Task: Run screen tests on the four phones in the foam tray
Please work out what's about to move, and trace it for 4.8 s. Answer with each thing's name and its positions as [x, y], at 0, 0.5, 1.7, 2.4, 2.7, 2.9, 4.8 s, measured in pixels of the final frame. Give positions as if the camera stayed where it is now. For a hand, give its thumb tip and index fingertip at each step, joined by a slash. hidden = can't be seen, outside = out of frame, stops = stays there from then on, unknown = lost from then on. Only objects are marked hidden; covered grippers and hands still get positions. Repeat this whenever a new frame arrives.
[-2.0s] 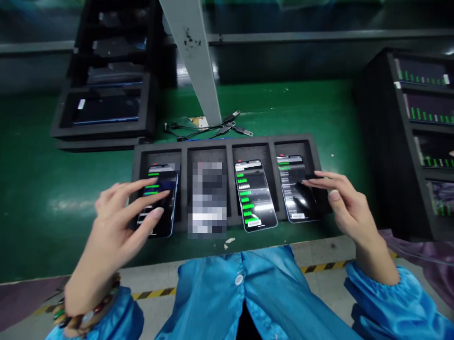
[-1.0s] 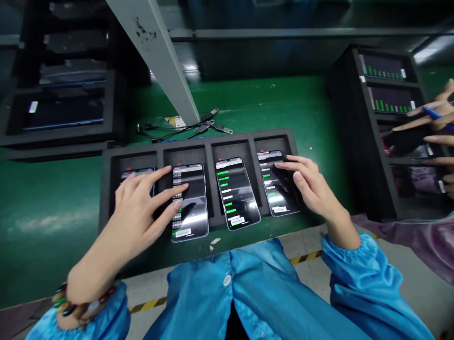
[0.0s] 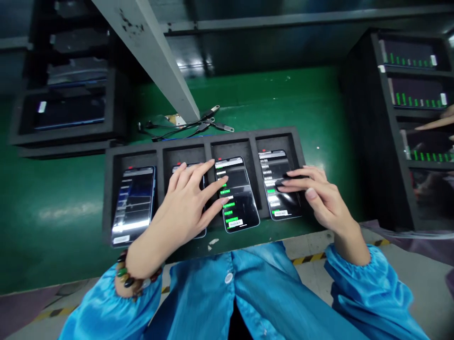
short black adapter cable: [194, 124] [194, 124] [194, 124] [194, 124] [194, 124] [194, 124] [387, 245]
left hand: [222, 200]/[226, 182] [224, 217]/[231, 199] [216, 208]/[224, 187] [201, 201]/[223, 189] [204, 201]/[224, 188] [202, 200]/[222, 185] [277, 146]/[269, 140]
right hand: [303, 192]/[282, 187] [305, 184]/[286, 173] [306, 183]/[284, 171] [308, 181]/[285, 170] [308, 182]/[285, 171] [307, 183]/[284, 172] [384, 256]/[363, 239]

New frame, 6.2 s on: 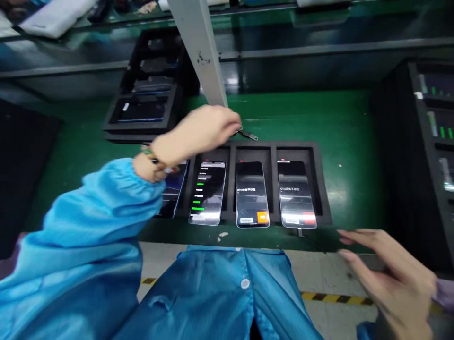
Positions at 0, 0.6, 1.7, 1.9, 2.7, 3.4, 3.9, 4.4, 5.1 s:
short black adapter cable: [234, 126] [235, 114] [260, 239] [261, 238] [267, 240] [273, 242] stops
short black adapter cable: [245, 133] [245, 133] [245, 133] [245, 133] [245, 133] [191, 127] [209, 174] [252, 281] [215, 240]
right hand: [333, 245]/[337, 237] [343, 218]/[341, 214] [261, 244]/[257, 235] [262, 243]/[256, 235] [231, 247]/[223, 239] [184, 133]/[189, 127] unknown

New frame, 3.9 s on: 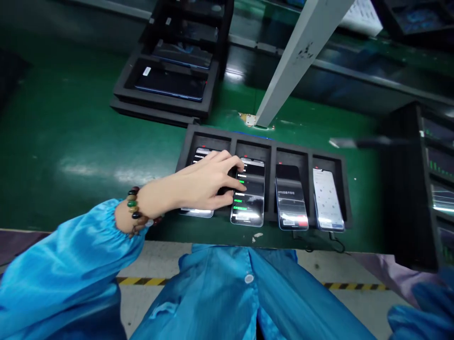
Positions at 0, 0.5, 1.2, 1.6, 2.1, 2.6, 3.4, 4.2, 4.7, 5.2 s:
short black adapter cable: [341, 245] [341, 245] [341, 245] [341, 245] [341, 245] [341, 245] [341, 245] [341, 245] [336, 242] [345, 236]
short black adapter cable: [250, 171] [312, 282] [255, 240] [251, 234] [249, 235] [279, 235] stops
left hand: [231, 189]/[243, 189] [228, 200]/[243, 193] [235, 176]/[246, 166] [247, 159]/[246, 160] [247, 158]/[246, 163] [251, 165]/[254, 157] [291, 229]/[306, 214] [291, 207]/[298, 191] [174, 156]/[172, 147] [186, 179]/[186, 178]

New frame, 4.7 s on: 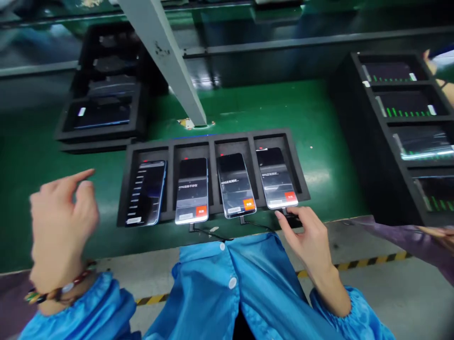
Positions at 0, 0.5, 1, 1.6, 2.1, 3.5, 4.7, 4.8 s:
short black adapter cable: [293, 219] [306, 210] [312, 206] [314, 206] hidden [174, 230] [179, 230] [179, 230]
left hand: [99, 182]/[107, 173] [124, 198]/[139, 196] [138, 189]/[156, 181] [138, 199]/[156, 192] [128, 195]/[152, 186] [158, 185]/[164, 161] [158, 190]/[164, 162] [156, 189]/[163, 162]
right hand: [280, 216]/[286, 214] [290, 206]/[298, 204] [294, 203]/[305, 200] [295, 202]/[306, 199] unknown

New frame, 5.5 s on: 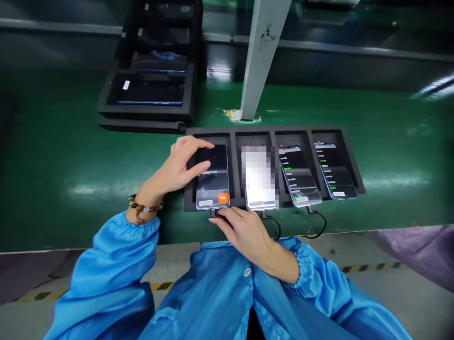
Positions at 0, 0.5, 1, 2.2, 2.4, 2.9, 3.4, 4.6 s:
short black adapter cable: [221, 217] [232, 225] stops
short black adapter cable: [277, 225] [277, 225] [277, 225] [270, 216] [270, 219] [270, 221] stops
left hand: [210, 163]/[213, 148] [203, 156]/[213, 144] [243, 189]/[254, 182] [244, 176]/[255, 162] [217, 145]/[224, 140] [181, 133]/[189, 133] [207, 161]/[210, 143] [223, 175]/[222, 148]
right hand: [213, 221]/[218, 218] [319, 217]/[316, 202] [266, 227]/[266, 214] [263, 222]/[266, 217] [259, 220]/[265, 218] [260, 217]/[264, 222] stops

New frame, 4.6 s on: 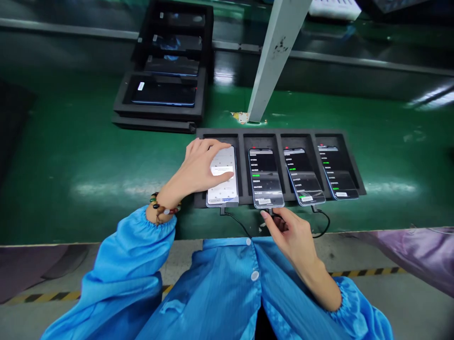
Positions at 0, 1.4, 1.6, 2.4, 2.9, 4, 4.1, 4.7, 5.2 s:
short black adapter cable: [238, 222] [238, 222] [238, 222] [238, 222] [238, 222] [238, 222] [238, 222] [238, 222] [228, 220]
short black adapter cable: [328, 221] [328, 221] [328, 221] [328, 221] [320, 219] [341, 121] [343, 112] [264, 128] [264, 128]
short black adapter cable: [277, 220] [381, 204] [324, 120] [259, 124] stops
left hand: [231, 173]/[230, 148] [225, 165]/[227, 148] [224, 164]/[226, 149] [215, 151]/[224, 147] [219, 153]/[215, 135] [211, 161]/[212, 146] [212, 161]/[212, 146] [189, 176]/[188, 169] [219, 140]/[219, 144]
right hand: [265, 215]/[270, 219] [384, 217]/[354, 192] [319, 122]/[322, 121] [334, 198]/[342, 203] [311, 212]/[311, 209] unknown

